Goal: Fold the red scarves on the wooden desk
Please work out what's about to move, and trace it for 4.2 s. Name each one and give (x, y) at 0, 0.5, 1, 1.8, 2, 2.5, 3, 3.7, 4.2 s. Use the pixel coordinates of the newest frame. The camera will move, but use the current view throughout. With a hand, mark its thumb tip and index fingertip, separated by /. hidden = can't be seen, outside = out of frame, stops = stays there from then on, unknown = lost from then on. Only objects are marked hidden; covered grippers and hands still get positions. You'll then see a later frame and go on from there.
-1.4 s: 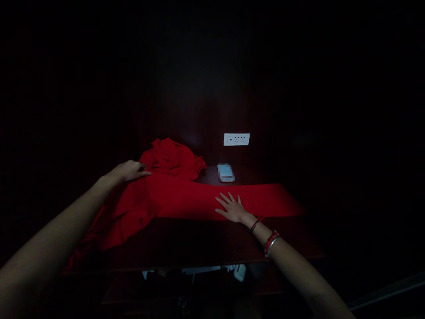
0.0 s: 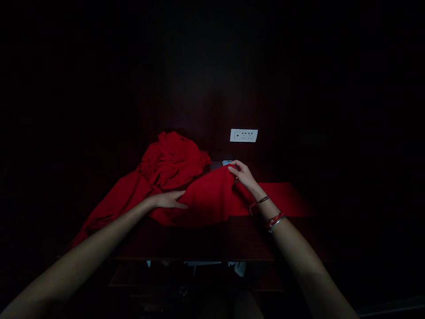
long red fringed scarf: (196, 202) (188, 199) (184, 188) (188, 192) (190, 201) (186, 191) (190, 200) (184, 194) (183, 194)
left hand: (189, 207)/(192, 202) (160, 192)/(158, 192) (128, 146)/(124, 147) (177, 173)/(173, 171) (213, 182)/(212, 172) (219, 183)/(218, 177) (165, 163)/(160, 153) (217, 195)/(217, 186) (214, 195)/(214, 187)
right hand: (229, 168)/(230, 169) (239, 176)/(239, 177) (238, 177)/(237, 179) (218, 173)/(217, 172) (218, 173)/(215, 171) (233, 176)/(233, 166) (242, 201)/(243, 192) unknown

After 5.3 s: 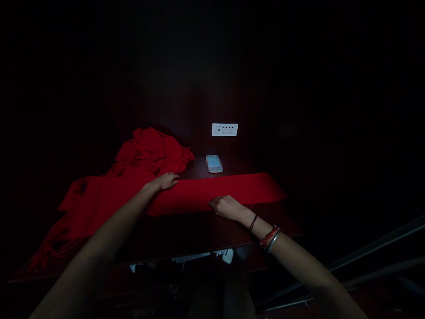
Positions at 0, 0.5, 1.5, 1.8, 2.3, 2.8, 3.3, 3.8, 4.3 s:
long red fringed scarf: (169, 197) (166, 197) (163, 195) (159, 195) (170, 179) (185, 188) (193, 192) (189, 190) (186, 194)
left hand: (179, 182)/(180, 179) (170, 180)/(172, 181) (172, 170)/(174, 169) (168, 177)/(170, 174) (183, 147)/(186, 142) (254, 153)/(255, 150) (257, 173)/(256, 170) (237, 186)/(240, 180) (229, 160)/(230, 154)
right hand: (214, 208)/(212, 207) (197, 207)/(195, 207) (189, 202)/(180, 195) (183, 198)/(183, 194) (210, 177)/(199, 176) (285, 180)/(281, 177) (280, 190)/(279, 188) (267, 195)/(265, 193) (240, 170)/(241, 165)

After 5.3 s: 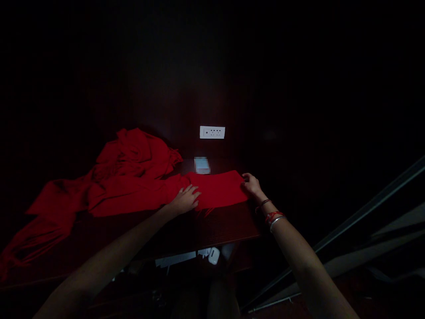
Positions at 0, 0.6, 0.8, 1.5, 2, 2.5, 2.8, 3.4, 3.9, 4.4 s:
long red fringed scarf: (156, 193) (156, 192) (152, 193) (146, 195) (148, 193) (148, 191) (147, 191) (147, 194) (148, 192) (151, 189)
left hand: (197, 201)/(200, 194) (191, 195)/(196, 189) (181, 192)/(189, 186) (186, 212)/(191, 194) (178, 197)/(188, 196) (178, 202)/(184, 201) (179, 201)/(183, 201) (181, 201)/(180, 201) (178, 204)/(181, 200) (174, 205)/(184, 196)
right hand: (243, 183)/(242, 176) (241, 177)/(239, 173) (231, 166)/(229, 160) (227, 194)/(228, 186) (233, 189)/(232, 182) (191, 207)/(189, 196) (192, 203)/(192, 200) (194, 198)/(193, 197) unknown

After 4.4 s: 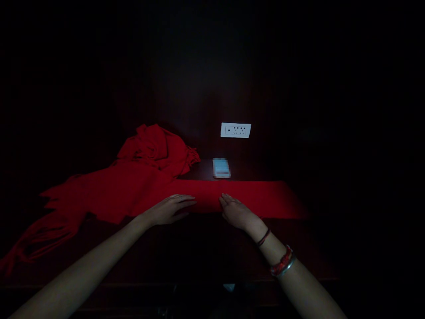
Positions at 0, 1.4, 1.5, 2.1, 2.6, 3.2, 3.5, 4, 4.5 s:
left hand: (186, 213)/(198, 203) (158, 208)/(160, 208) (159, 208)/(158, 209) (154, 208)/(156, 209) (151, 208)/(154, 209) (188, 192)/(190, 183) (189, 196)/(188, 185) (189, 197)/(186, 184) (201, 194)/(204, 184)
right hand: (224, 210)/(219, 199) (184, 214)/(183, 214) (178, 212)/(178, 211) (179, 208)/(176, 205) (197, 208)/(192, 200) (196, 204)/(198, 191) (216, 197)/(221, 186) (227, 190)/(230, 182) (223, 219)/(220, 206)

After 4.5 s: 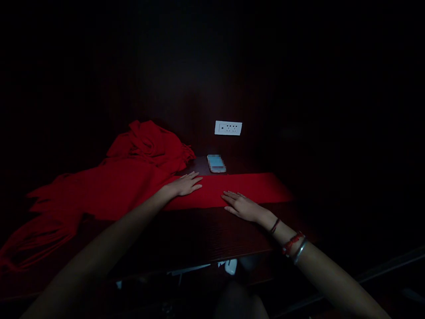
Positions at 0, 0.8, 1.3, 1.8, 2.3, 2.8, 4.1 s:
long red fringed scarf: (156, 189) (167, 189) (166, 191) (172, 190) (187, 188) (188, 200) (189, 196)
left hand: (201, 187)/(202, 178) (203, 178)/(199, 178) (208, 177)/(205, 177) (215, 175)/(211, 175) (258, 152)/(256, 152) (252, 169)/(249, 164) unknown
right hand: (226, 207)/(221, 196) (232, 198)/(228, 197) (233, 197)/(229, 195) (239, 196)/(232, 187) (256, 196)/(253, 174) (270, 194)/(268, 183) (281, 188)/(276, 185)

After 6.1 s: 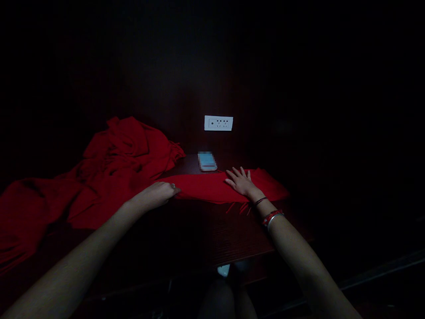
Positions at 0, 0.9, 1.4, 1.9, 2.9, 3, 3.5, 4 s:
left hand: (169, 193)/(179, 194) (189, 208)/(192, 197) (203, 191)/(203, 180) (188, 206)/(204, 197) (186, 187)/(190, 183) (186, 188)/(191, 182) (193, 198)/(197, 188) (196, 195)/(197, 194)
right hand: (225, 181)/(227, 172) (249, 175)/(246, 173) (261, 169)/(261, 170) (233, 183)/(229, 182) (230, 187)/(225, 181) (230, 187)/(226, 184) (230, 191)/(226, 185) (225, 197)/(222, 186)

